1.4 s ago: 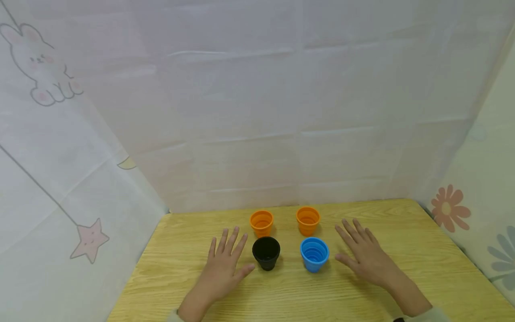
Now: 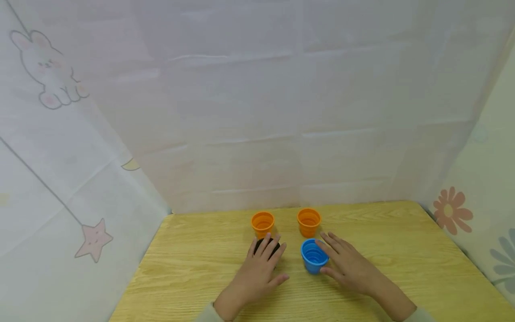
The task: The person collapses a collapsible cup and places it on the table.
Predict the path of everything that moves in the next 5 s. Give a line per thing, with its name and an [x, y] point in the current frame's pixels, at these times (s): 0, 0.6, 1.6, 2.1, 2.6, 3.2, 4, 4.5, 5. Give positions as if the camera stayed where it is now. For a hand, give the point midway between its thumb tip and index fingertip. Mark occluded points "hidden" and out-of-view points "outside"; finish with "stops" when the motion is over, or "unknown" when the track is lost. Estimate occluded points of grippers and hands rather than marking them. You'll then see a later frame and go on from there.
blue collapsible cup: [315, 256] [315, 256] [311, 264] [305, 265] [303, 275] [304, 276] [305, 275] [307, 275] [308, 271]
left hand: [281, 259] [298, 260] [299, 255] [292, 250] [288, 258] [290, 259] [293, 261] stops
right hand: [312, 255] [311, 256] [310, 254] [305, 250] [299, 257] [300, 261] [302, 263] [305, 265] [306, 260]

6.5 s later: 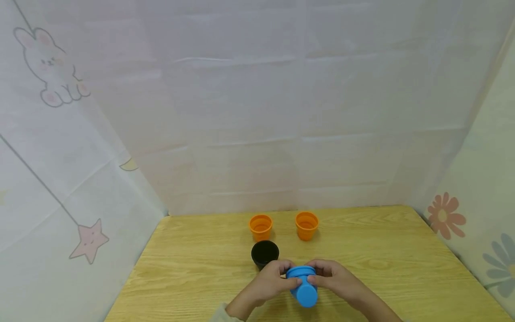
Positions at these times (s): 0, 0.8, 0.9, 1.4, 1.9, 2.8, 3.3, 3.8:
blue collapsible cup: [303, 285] [304, 277] [303, 277] [302, 271] [303, 271] [304, 267] [304, 270] [304, 266]
left hand: [295, 279] [296, 276] [296, 276] [295, 267] [296, 264] [293, 260] [296, 262] [294, 259]
right hand: [298, 275] [298, 268] [297, 268] [298, 266] [299, 264] [302, 258] [301, 261] [307, 255]

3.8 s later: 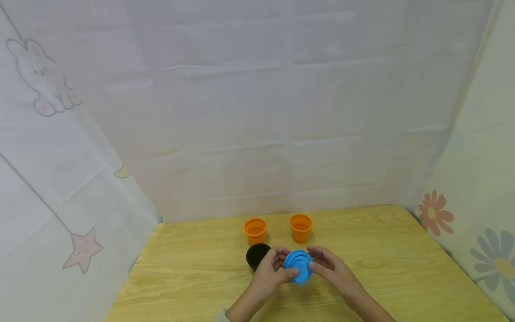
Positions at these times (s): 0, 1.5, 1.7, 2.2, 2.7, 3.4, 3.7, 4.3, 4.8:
blue collapsible cup: [299, 267] [304, 271] [304, 273] [303, 276] stops

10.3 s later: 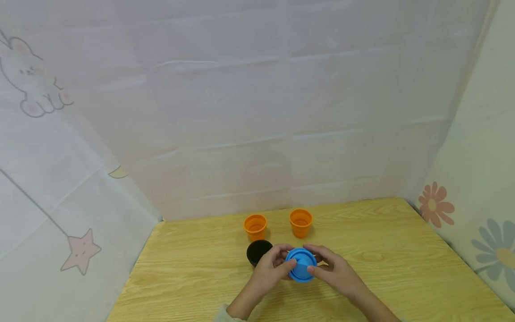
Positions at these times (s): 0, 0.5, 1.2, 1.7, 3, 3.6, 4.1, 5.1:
blue collapsible cup: [301, 266] [304, 267] [303, 268] [304, 269] [306, 267] [306, 261] [309, 263] [314, 265]
left hand: [289, 255] [290, 257] [291, 259] [293, 260] [292, 259] [293, 258] [298, 263] [301, 270]
right hand: [299, 256] [304, 254] [300, 256] [301, 257] [304, 252] [309, 251] [308, 253] [312, 254]

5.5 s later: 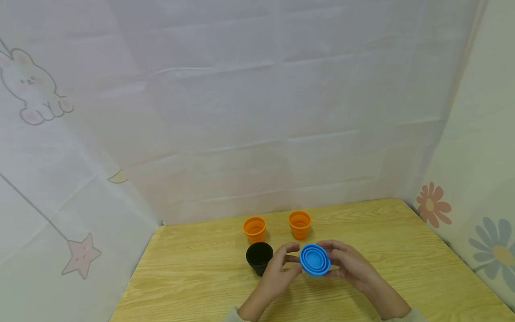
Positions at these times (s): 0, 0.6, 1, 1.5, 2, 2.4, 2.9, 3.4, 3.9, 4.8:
left hand: [294, 254] [295, 250] [297, 248] [297, 249] [298, 251] [298, 248] [302, 248] [301, 245] [294, 241] [252, 262]
right hand: [313, 249] [312, 246] [312, 243] [313, 246] [315, 249] [315, 248] [315, 247] [318, 243] [310, 234] [282, 243]

